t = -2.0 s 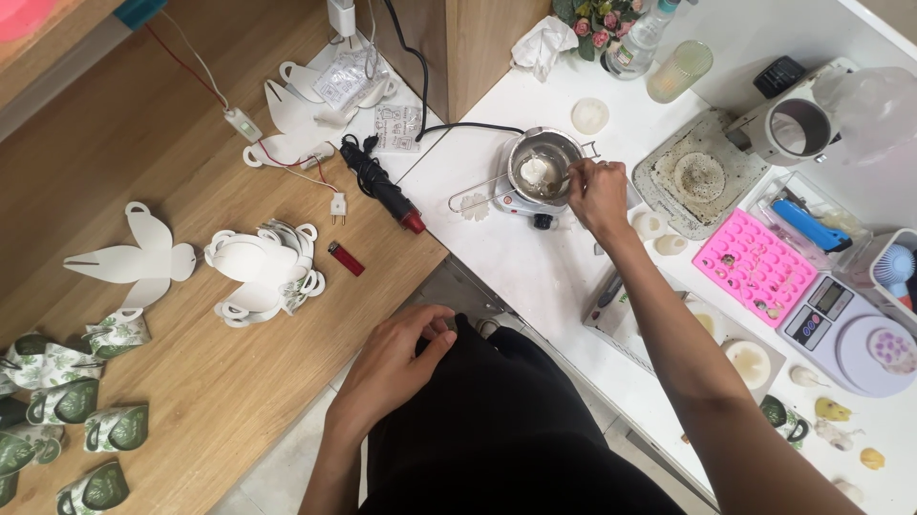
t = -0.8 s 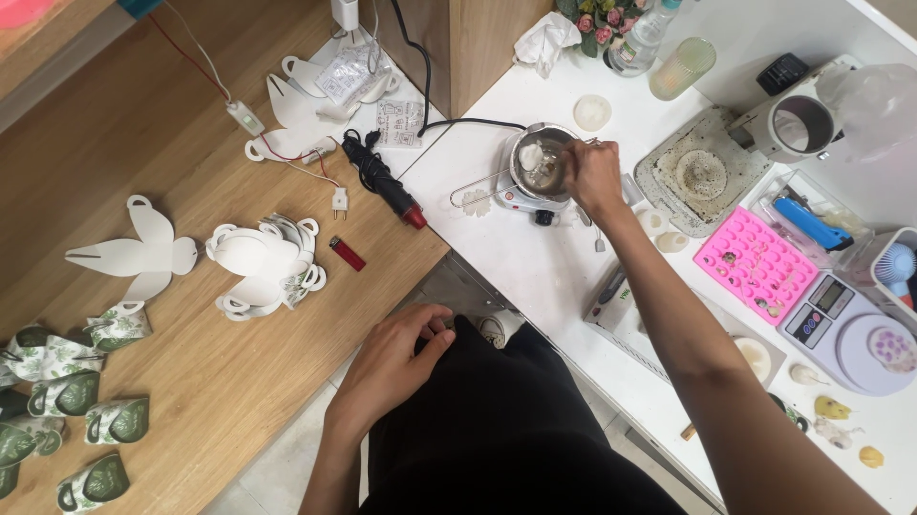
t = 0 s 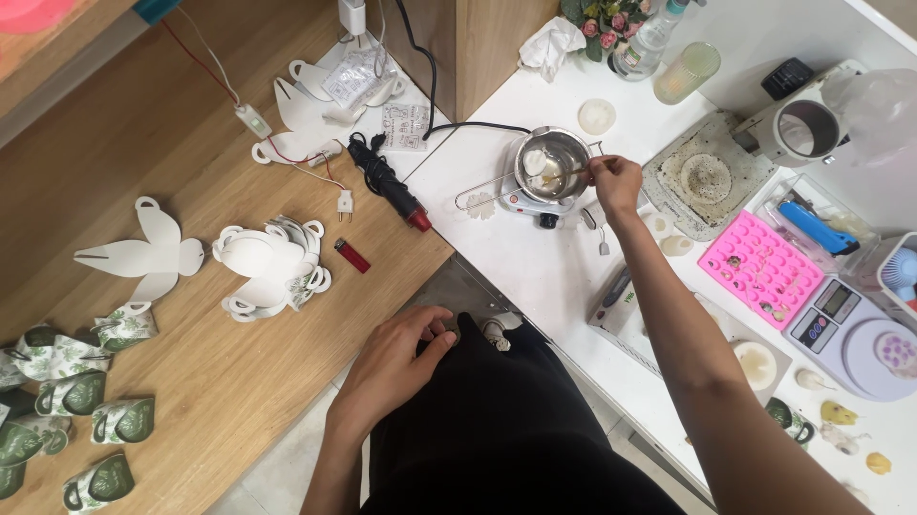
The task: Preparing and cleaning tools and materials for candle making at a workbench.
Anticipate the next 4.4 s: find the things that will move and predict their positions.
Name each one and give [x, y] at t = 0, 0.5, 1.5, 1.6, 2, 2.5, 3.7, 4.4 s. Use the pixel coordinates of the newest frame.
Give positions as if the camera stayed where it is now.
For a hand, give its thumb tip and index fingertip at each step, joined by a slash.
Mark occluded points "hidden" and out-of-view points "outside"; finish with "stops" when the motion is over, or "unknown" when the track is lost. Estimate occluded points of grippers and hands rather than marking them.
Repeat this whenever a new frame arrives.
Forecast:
right hand: [596, 159]/[589, 163] [603, 148]/[596, 151] [614, 160]/[606, 161] [614, 159]/[606, 159] [593, 155]/[586, 158] [590, 158]/[584, 156] [570, 158]/[565, 156] [574, 158]/[570, 157]

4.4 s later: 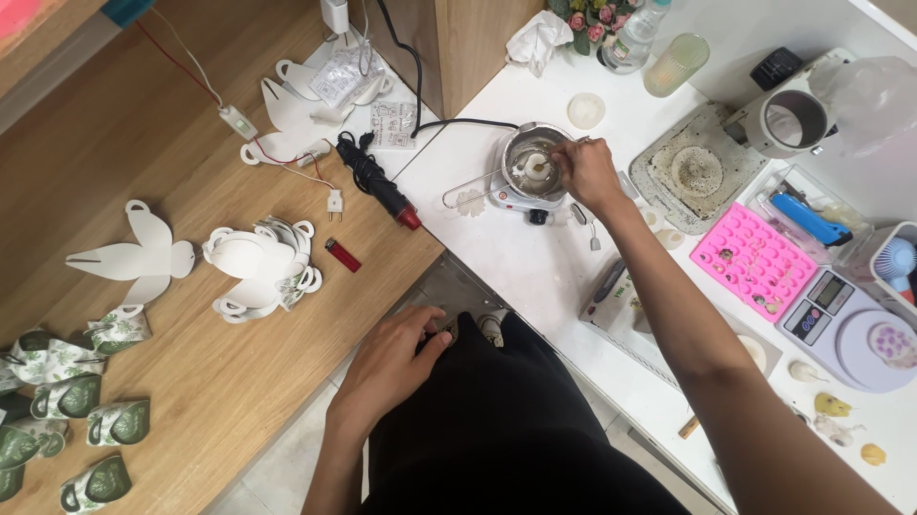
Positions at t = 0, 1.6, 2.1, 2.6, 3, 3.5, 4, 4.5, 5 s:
left hand: [446, 336]/[437, 317] [450, 341]/[441, 324] [400, 449]/[395, 439] unknown
right hand: [558, 155]/[554, 155] [564, 160]/[558, 159] [561, 169]/[554, 166] [568, 177]/[560, 170] [586, 167]/[581, 166] [586, 169]/[579, 170] [567, 166]/[561, 160] [560, 162]/[554, 153] [561, 156]/[557, 155]

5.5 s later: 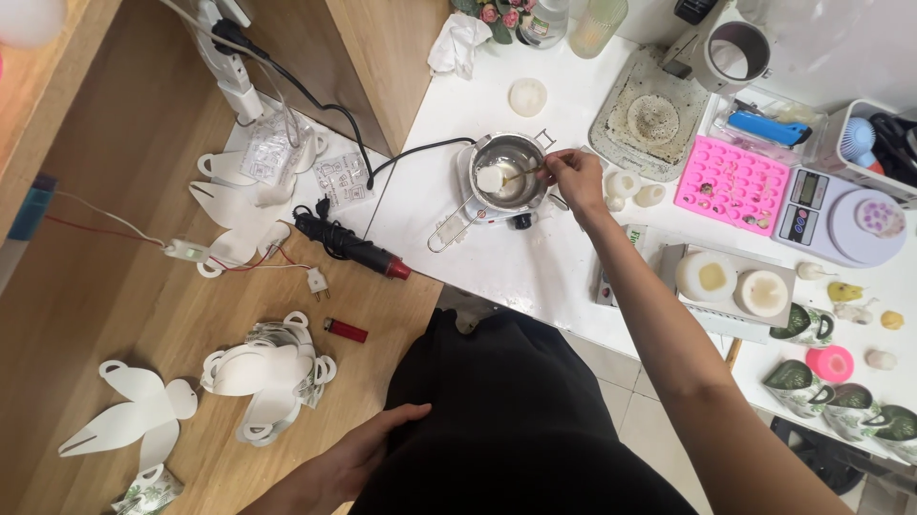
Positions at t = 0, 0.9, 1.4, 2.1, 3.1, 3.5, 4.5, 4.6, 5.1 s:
small gold spoon: [526, 172] [525, 167] [515, 160] [514, 164] [523, 166] [522, 171] [501, 173] [499, 176] [516, 166]
right hand: [552, 156]/[545, 161] [540, 161]/[534, 160] [527, 164]/[522, 164] [528, 167]/[523, 166] [532, 168]/[527, 169] [530, 167]/[528, 170] [517, 174]/[511, 176] [515, 174]/[510, 176] [538, 154]/[534, 156]

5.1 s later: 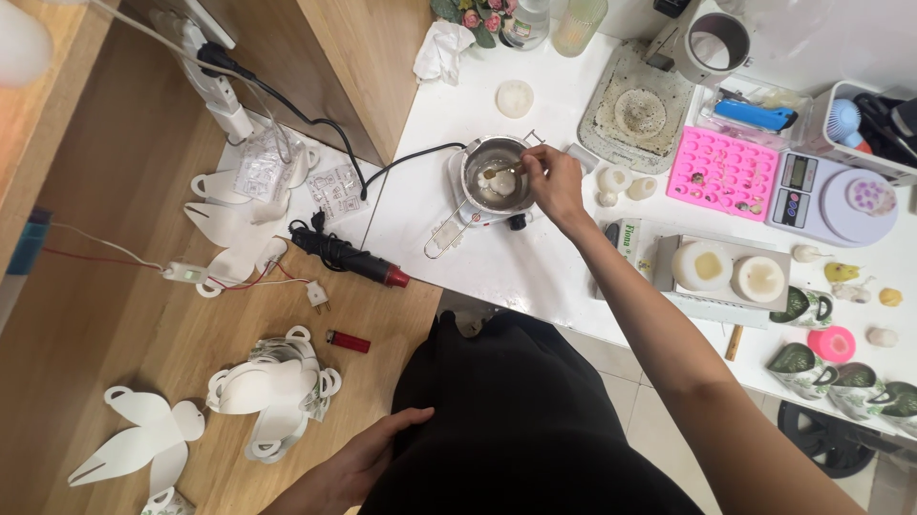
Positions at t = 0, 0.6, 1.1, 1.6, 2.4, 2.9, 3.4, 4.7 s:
right hand: [528, 157]/[524, 158] [509, 163]/[509, 165] [524, 149]/[520, 151] [512, 158]/[511, 161] [528, 161]/[522, 161] [519, 174]/[516, 176] [523, 164]/[516, 164] [516, 169]/[512, 171]

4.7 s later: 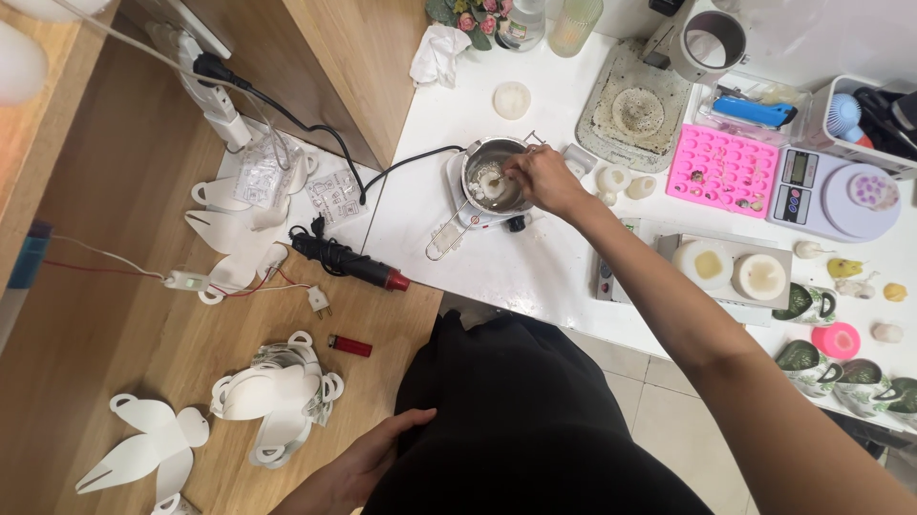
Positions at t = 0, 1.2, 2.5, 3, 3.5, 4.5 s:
small gold spoon: [500, 179] [509, 183] [523, 175] [512, 169] [509, 162] [494, 184]
right hand: [510, 169]/[507, 170] [536, 164]/[530, 168] [534, 167]/[531, 168] [519, 166]/[516, 168] [521, 161]/[514, 160] [504, 180]/[502, 181]

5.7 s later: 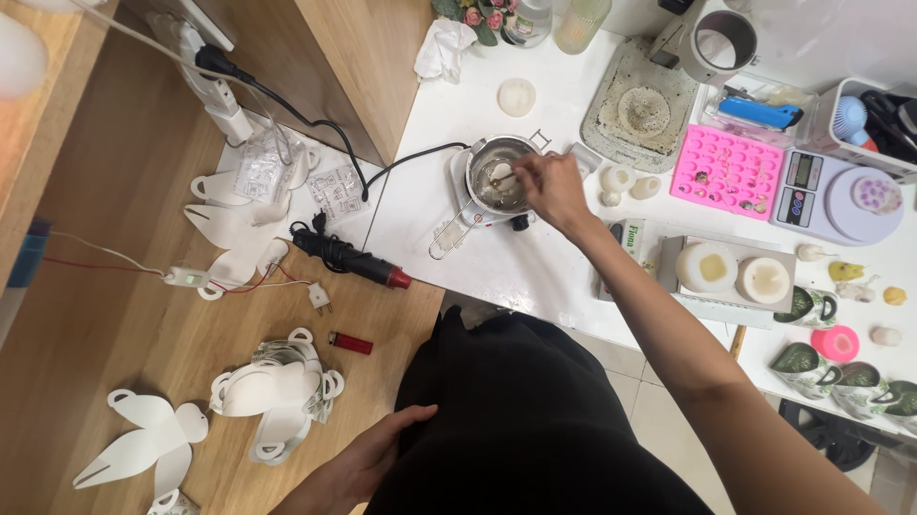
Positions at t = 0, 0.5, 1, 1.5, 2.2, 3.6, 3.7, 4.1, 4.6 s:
small gold spoon: [506, 177] [516, 187] [524, 178] [541, 174] [544, 182] [529, 211] [529, 213] [521, 204] [510, 200]
left hand: [431, 409]/[451, 426] [431, 408]/[452, 424] [432, 410]/[454, 427] [398, 438]/[388, 466] [544, 220]/[549, 215] [532, 212]/[532, 212] [532, 211]/[533, 212] [521, 206]/[524, 209] [509, 203]/[514, 206]
right hand: [522, 170]/[517, 172] [530, 177]/[526, 177] [564, 171]/[554, 172] [586, 171]/[574, 169] [585, 206]/[576, 197] [812, 366]/[817, 362] [820, 366]/[824, 363] outside [747, 114]/[743, 110]

